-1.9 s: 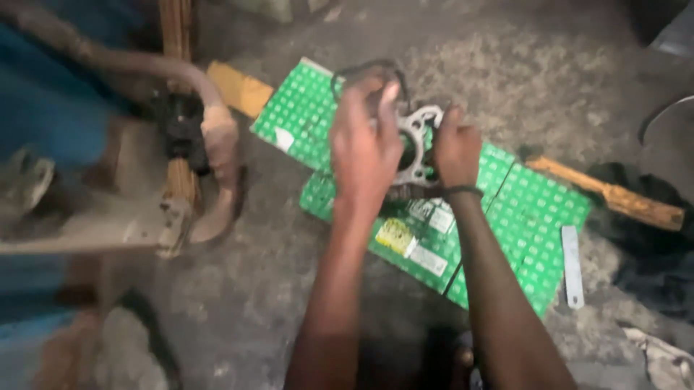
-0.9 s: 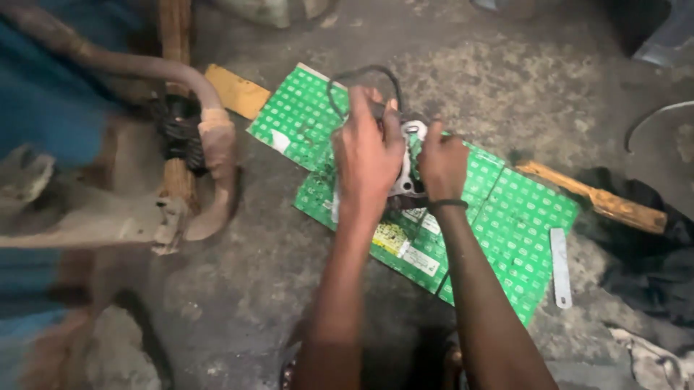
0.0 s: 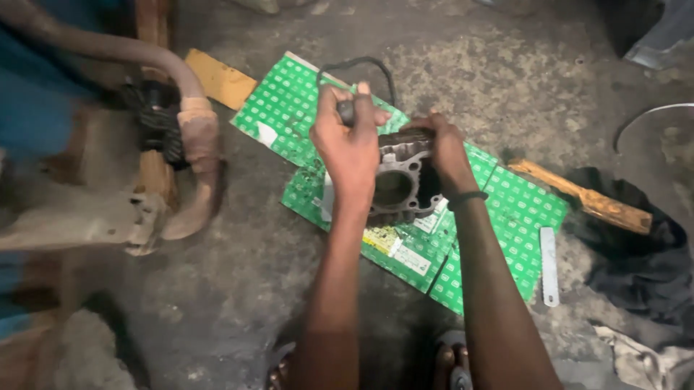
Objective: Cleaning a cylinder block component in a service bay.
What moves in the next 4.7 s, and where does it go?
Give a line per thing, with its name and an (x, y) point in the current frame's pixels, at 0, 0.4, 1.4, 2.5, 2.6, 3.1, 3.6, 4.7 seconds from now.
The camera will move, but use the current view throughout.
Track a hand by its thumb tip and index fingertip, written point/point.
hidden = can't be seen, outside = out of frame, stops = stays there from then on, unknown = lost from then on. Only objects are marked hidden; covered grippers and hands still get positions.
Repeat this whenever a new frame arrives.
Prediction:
finned metal cylinder block: (396, 178) (396, 178) (388, 176) (382, 180) (369, 180) (396, 174) (398, 175) (391, 179)
screwdriver with dark grey handle: (348, 113) (359, 103) (390, 103) (454, 140) (438, 129) (399, 114) (405, 124) (320, 109)
left hand: (365, 86)/(360, 107) (362, 74)/(376, 106) (408, 77)/(404, 109) (473, 117)/(460, 136) (469, 108)/(456, 125) (424, 90)/(417, 103) (429, 124)/(406, 100) (345, 118)/(312, 81)
right hand: (435, 113)/(405, 130) (426, 125)/(407, 130) (429, 122)/(419, 131) (452, 126)/(425, 133) (436, 129)/(417, 137) (458, 131)/(423, 125) (451, 136)/(427, 131) (467, 138)/(441, 138)

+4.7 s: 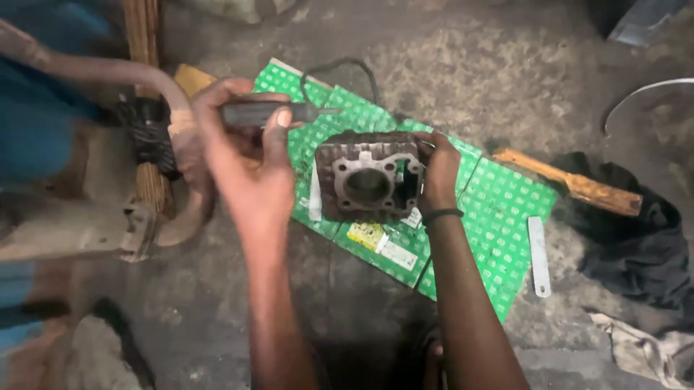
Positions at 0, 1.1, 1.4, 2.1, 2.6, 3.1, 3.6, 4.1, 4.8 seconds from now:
finned metal cylinder block: (371, 178) (376, 150) (381, 156) (381, 152) (383, 153) (384, 152) (388, 151) (389, 154) (381, 146)
screwdriver with dark grey handle: (276, 113) (235, 131) (296, 119) (234, 119) (255, 126) (240, 122) (246, 116) (276, 115) (309, 112)
left hand: (301, 120)/(267, 89) (242, 119)/(220, 106) (305, 106)/(292, 103) (226, 108)/(200, 112) (265, 120)/(246, 122) (229, 118)/(203, 108) (245, 109)/(222, 107) (306, 120)/(301, 113) (308, 103)/(298, 92)
right hand: (438, 134)/(415, 135) (401, 91)/(405, 116) (405, 93)/(410, 112) (413, 91)/(416, 114) (420, 96)/(420, 120) (422, 98)/(421, 120) (429, 99)/(422, 123) (427, 104)/(428, 123) (423, 98)/(420, 119)

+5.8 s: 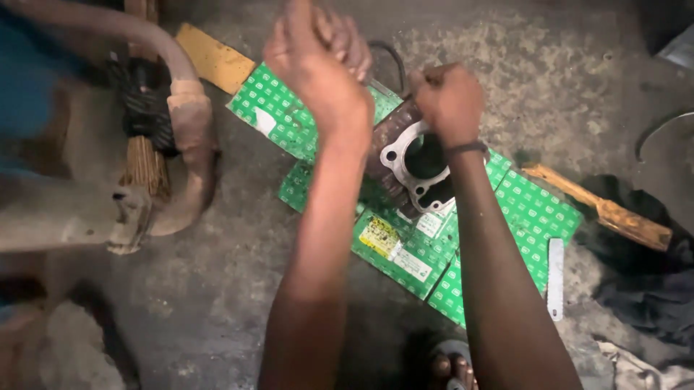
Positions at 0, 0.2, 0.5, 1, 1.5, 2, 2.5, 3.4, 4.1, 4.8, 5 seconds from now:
screwdriver with dark grey handle: hidden hidden hidden hidden hidden hidden hidden (331, 54) (375, 48) (352, 46) (367, 63)
left hand: (315, 3)/(331, 49) (349, 24)/(356, 69) (356, 22)/(365, 67) outside/(343, 47) (363, 6)/(368, 59) outside/(360, 69) (379, 12)/(382, 60) (342, 19)/(357, 21) (393, 27)/(385, 35) (361, 15)/(364, 22) (373, 47)/(367, 41)
right hand: (413, 74)/(421, 82) (414, 69)/(422, 79) (416, 63)/(416, 80) (421, 62)/(427, 81) (416, 67)/(417, 87) (420, 71)/(424, 88) (421, 66)/(420, 84) (416, 74)/(425, 87) (429, 63)/(426, 89) (425, 65)/(423, 94) (426, 66)/(430, 94)

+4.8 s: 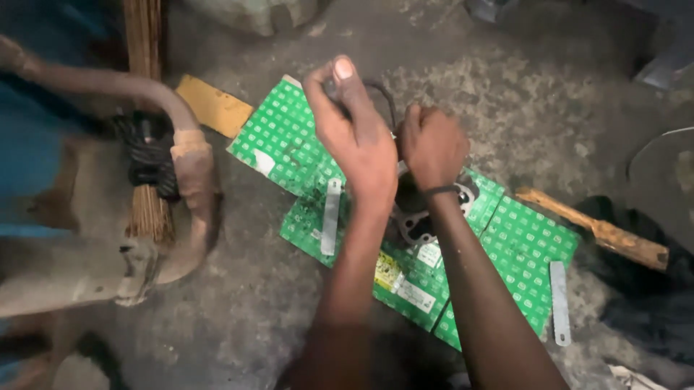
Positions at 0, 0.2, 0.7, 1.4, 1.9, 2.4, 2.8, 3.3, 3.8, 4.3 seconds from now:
finned metal cylinder block: (416, 197) (419, 198) (420, 191) (414, 193) (411, 193) (409, 191) (413, 193) (417, 192) (447, 214) (469, 224)
screwdriver with dark grey handle: (340, 97) (356, 110) (333, 101) (355, 139) (341, 134) (293, 132) (291, 132) (264, 159) (382, 234) (444, 250)
left hand: (348, 72)/(352, 74) (362, 96)/(355, 89) (337, 79)/(339, 71) (376, 148)/(328, 105) (367, 149)/(315, 109) (340, 131)/(282, 111) (339, 129)/(268, 103) (288, 158)/(230, 140) (399, 225)/(366, 213) (462, 252)/(445, 229)
right hand: (414, 103)/(413, 128) (415, 105)/(420, 128) (418, 103)/(415, 128) (419, 104)/(423, 128) (413, 117)/(410, 123) (416, 113)/(419, 126) (432, 115)/(426, 128) (435, 116)/(430, 131) (479, 149)/(453, 155) (513, 162)/(487, 171)

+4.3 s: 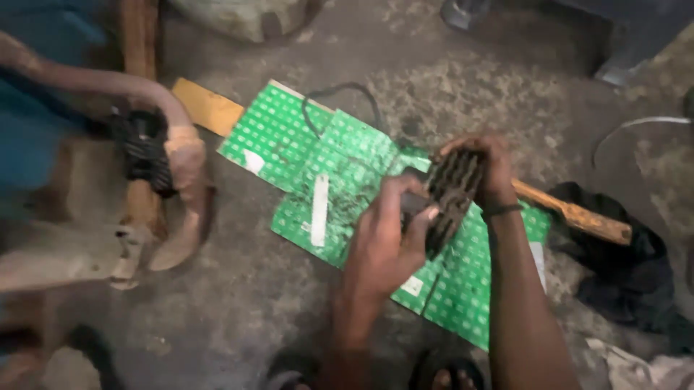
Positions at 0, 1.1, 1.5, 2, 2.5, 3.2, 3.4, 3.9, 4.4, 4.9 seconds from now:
finned metal cylinder block: (447, 199) (455, 200) (459, 206) (460, 203) (468, 199) (462, 202) (469, 202) (460, 205) (453, 201) (447, 202)
screwdriver with dark grey handle: (416, 204) (400, 161) (414, 185) (447, 193) (462, 201) (444, 180) (478, 194) (443, 175) hidden hidden
left hand: (432, 205)/(416, 186) (422, 165)/(395, 130) (432, 187)/(421, 156) (454, 191)/(440, 155) (466, 203)/(472, 167) (469, 189)/(457, 141) (474, 194)/(480, 167) (459, 170)/(450, 161) (462, 149)/(458, 195) (448, 152)/(459, 178)
right hand: (481, 140)/(459, 150) (494, 142)/(463, 152) (493, 146)/(465, 153) (488, 145)/(459, 153) (488, 144)/(461, 152) (494, 142)/(466, 150) (487, 147)/(465, 155) (484, 144)/(461, 153) (464, 135)/(448, 146) (458, 133)/(442, 144)

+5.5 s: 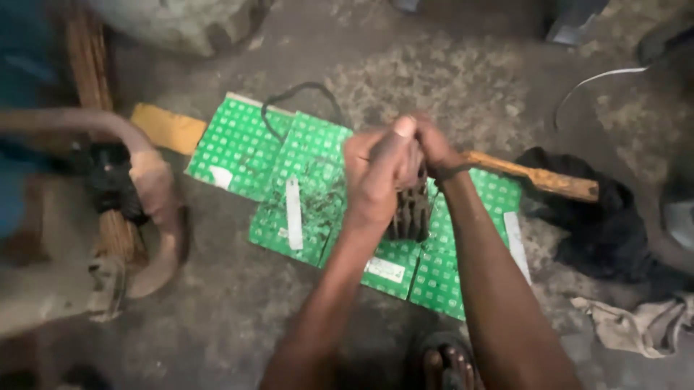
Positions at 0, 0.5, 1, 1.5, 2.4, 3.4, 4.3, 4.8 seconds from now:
screwdriver with dark grey handle: hidden hidden hidden hidden (325, 173) (374, 186) (362, 174) (386, 176)
left hand: (401, 125)/(391, 173) (352, 96)/(366, 145) (396, 112)/(398, 157) (353, 87)/(372, 145) (350, 145)/(363, 175) (418, 158)/(408, 202) (390, 148)/(390, 195) (414, 154)/(415, 164)
right hand: (407, 120)/(397, 133) (408, 115)/(402, 124) (415, 118)/(402, 130) (411, 116)/(403, 128) (411, 113)/(393, 132) (405, 113)/(394, 135) (413, 104)/(395, 115) (409, 116)/(397, 129)

